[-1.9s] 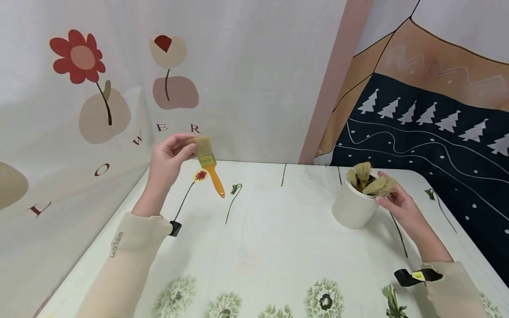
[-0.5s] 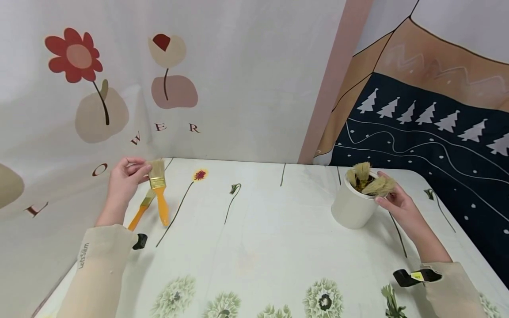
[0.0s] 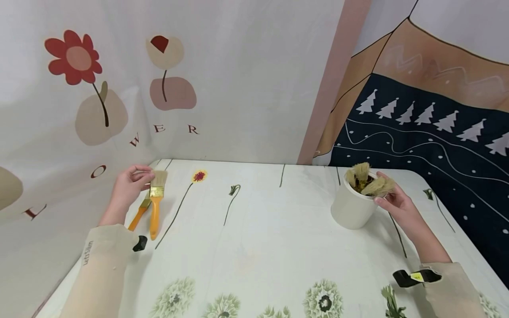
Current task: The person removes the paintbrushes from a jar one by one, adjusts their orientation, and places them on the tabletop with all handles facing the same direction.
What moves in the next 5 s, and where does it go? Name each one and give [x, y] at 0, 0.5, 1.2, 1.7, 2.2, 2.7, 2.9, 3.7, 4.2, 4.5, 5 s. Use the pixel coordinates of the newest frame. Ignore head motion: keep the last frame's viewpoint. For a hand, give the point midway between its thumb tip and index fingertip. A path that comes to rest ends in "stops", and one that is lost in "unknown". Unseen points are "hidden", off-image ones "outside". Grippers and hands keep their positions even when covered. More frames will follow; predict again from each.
orange-handled paintbrush: [157, 202] [158, 206] [163, 209] stops
left hand: [146, 172] [153, 178] [158, 184] [157, 187] [155, 184] [153, 181] [154, 180] [164, 173] [176, 170] [183, 168] [207, 167]

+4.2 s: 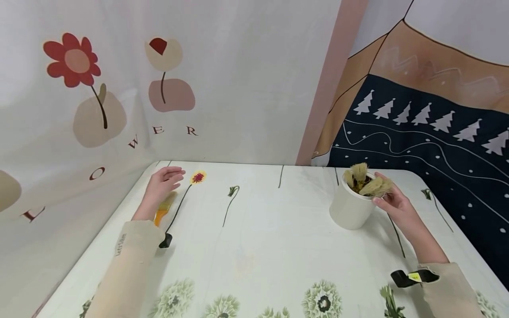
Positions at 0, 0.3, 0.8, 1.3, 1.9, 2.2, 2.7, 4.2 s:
left hand: [175, 172] [182, 170] [206, 168] [237, 169] [288, 174] [314, 179] [352, 187] [360, 188]

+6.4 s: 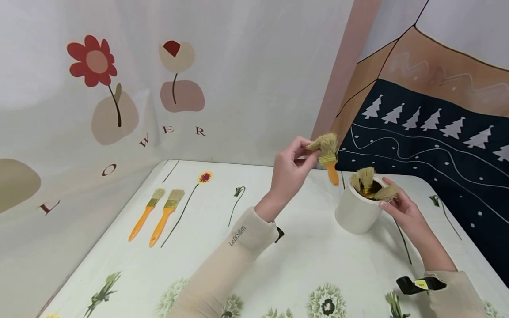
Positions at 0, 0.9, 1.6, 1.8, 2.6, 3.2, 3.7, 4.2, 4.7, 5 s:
orange-handled paintbrush: [329, 163] [283, 154] [251, 155] [242, 156] [209, 164] [189, 171] [182, 181] [179, 189] [183, 197] [184, 199]
left hand: [312, 152] [266, 141] [232, 140] [223, 141] [189, 147] [170, 153] [163, 162] [163, 169] [171, 174] [173, 177]

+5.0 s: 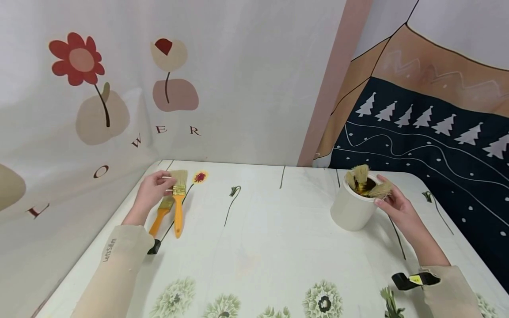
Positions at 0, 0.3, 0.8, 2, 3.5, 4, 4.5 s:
orange-handled paintbrush: [179, 200] [180, 202] [183, 206] [186, 215] stops
left hand: [168, 177] [170, 180] [174, 185] [181, 196] [178, 191] [185, 188] [197, 187]

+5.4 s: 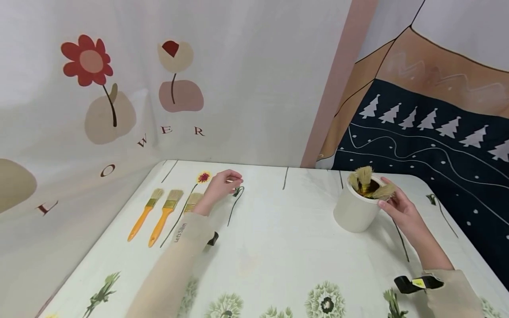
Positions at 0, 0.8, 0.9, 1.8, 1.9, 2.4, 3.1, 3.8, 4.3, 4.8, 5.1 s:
orange-handled paintbrush: [383, 193] [383, 193] [383, 193] [383, 193] [383, 193] [383, 193] [381, 193] [381, 194] [376, 185] [368, 171] [348, 165]
left hand: [235, 180] [286, 174] [294, 174] [358, 184] [365, 186] [377, 195] [374, 199] [376, 196] [376, 177] [364, 156] [341, 149]

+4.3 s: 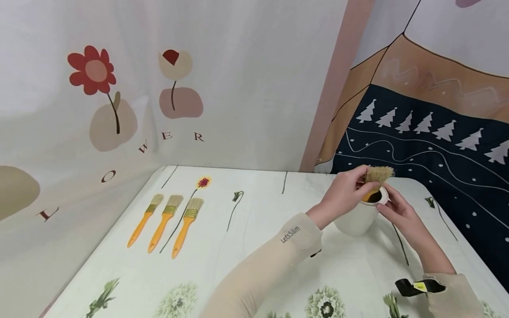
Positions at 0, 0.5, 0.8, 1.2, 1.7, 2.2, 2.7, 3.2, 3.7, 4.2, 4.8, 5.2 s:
orange-handled paintbrush: [373, 188] [364, 174] [345, 169] [313, 170] [270, 173] [235, 182] [217, 197] [214, 211] [212, 219] [209, 223] stops
left hand: [373, 180] [360, 159] [337, 153] [305, 153] [261, 156] [222, 160] [206, 173] [207, 189] [208, 198] [206, 202] [205, 198] [205, 190]

